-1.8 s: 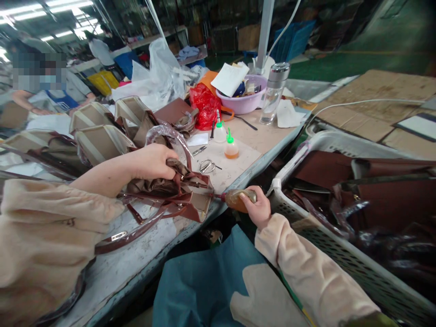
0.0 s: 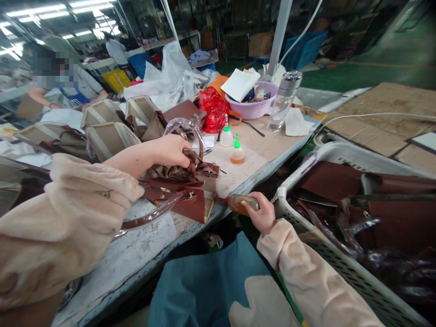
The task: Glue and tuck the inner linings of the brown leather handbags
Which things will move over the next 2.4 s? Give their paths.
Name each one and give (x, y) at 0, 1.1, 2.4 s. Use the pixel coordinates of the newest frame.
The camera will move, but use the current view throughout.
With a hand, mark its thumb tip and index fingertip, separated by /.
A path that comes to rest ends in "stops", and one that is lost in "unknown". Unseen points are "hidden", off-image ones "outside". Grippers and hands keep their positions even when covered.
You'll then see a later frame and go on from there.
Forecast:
amber glue bottle with red nozzle: (242, 203) (276, 221) outside
brown leather handbag with olive lining: (178, 189) (148, 217) outside
left hand: (191, 167)/(187, 163) (148, 189)/(165, 185) (139, 320)/(149, 309)
right hand: (243, 201)/(247, 198) (284, 216)/(286, 210) outside

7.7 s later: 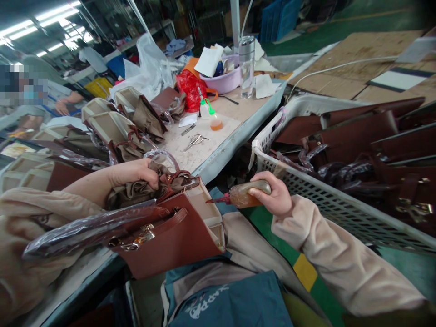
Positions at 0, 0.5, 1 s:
amber glue bottle with red nozzle: (247, 193) (245, 179) (253, 186)
right hand: (250, 190)/(252, 184) (248, 175)/(252, 168) (254, 187)/(258, 175)

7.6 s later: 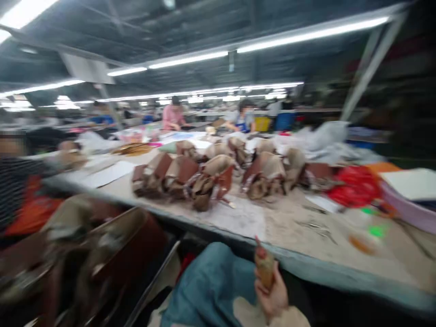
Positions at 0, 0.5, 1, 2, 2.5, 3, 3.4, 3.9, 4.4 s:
amber glue bottle with red nozzle: (264, 266) (330, 288) (352, 285) (354, 257) stops
brown leather handbag with olive lining: hidden hidden hidden hidden outside (323, 326) outside (309, 309) (300, 305)
right hand: (271, 258)/(262, 256) (346, 293)/(319, 275) (391, 325)/outside unknown

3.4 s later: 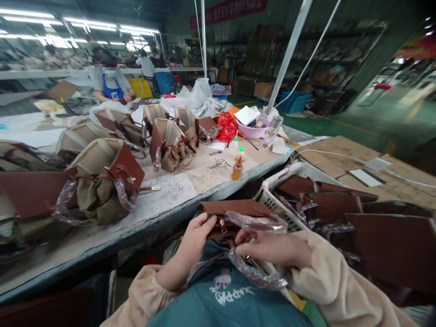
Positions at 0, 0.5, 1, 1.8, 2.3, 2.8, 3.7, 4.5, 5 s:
brown leather handbag with olive lining: (238, 227) (227, 216) (223, 218) (228, 232) (227, 232) (230, 234) (220, 222) (216, 215) (220, 208)
left hand: (216, 217)/(222, 213) (213, 222)/(213, 218) (201, 213)/(202, 212) (203, 235)/(202, 227) (209, 224)/(208, 222) (236, 277)/(236, 248) (249, 259)/(259, 239) (216, 214)/(242, 234) (224, 222)/(228, 221)
right hand: (237, 241)/(237, 237) (218, 214)/(220, 215) (250, 212)/(254, 221) (264, 211)/(258, 210) unknown

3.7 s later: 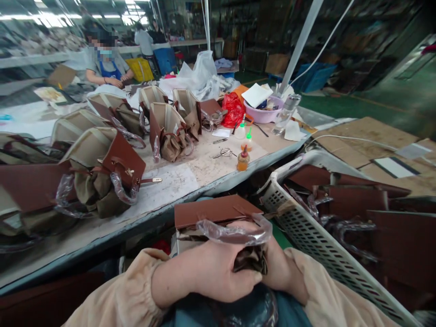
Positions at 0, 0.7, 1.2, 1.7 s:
brown leather handbag with olive lining: (219, 229) (215, 221) (221, 210) (230, 214)
left hand: (253, 278)/(265, 252) (215, 220)/(246, 244) (226, 223)/(230, 222) (245, 238)/(249, 238)
right hand: (240, 264)/(233, 230) (236, 251)/(228, 239) (250, 246)/(248, 216) (249, 248)/(247, 251)

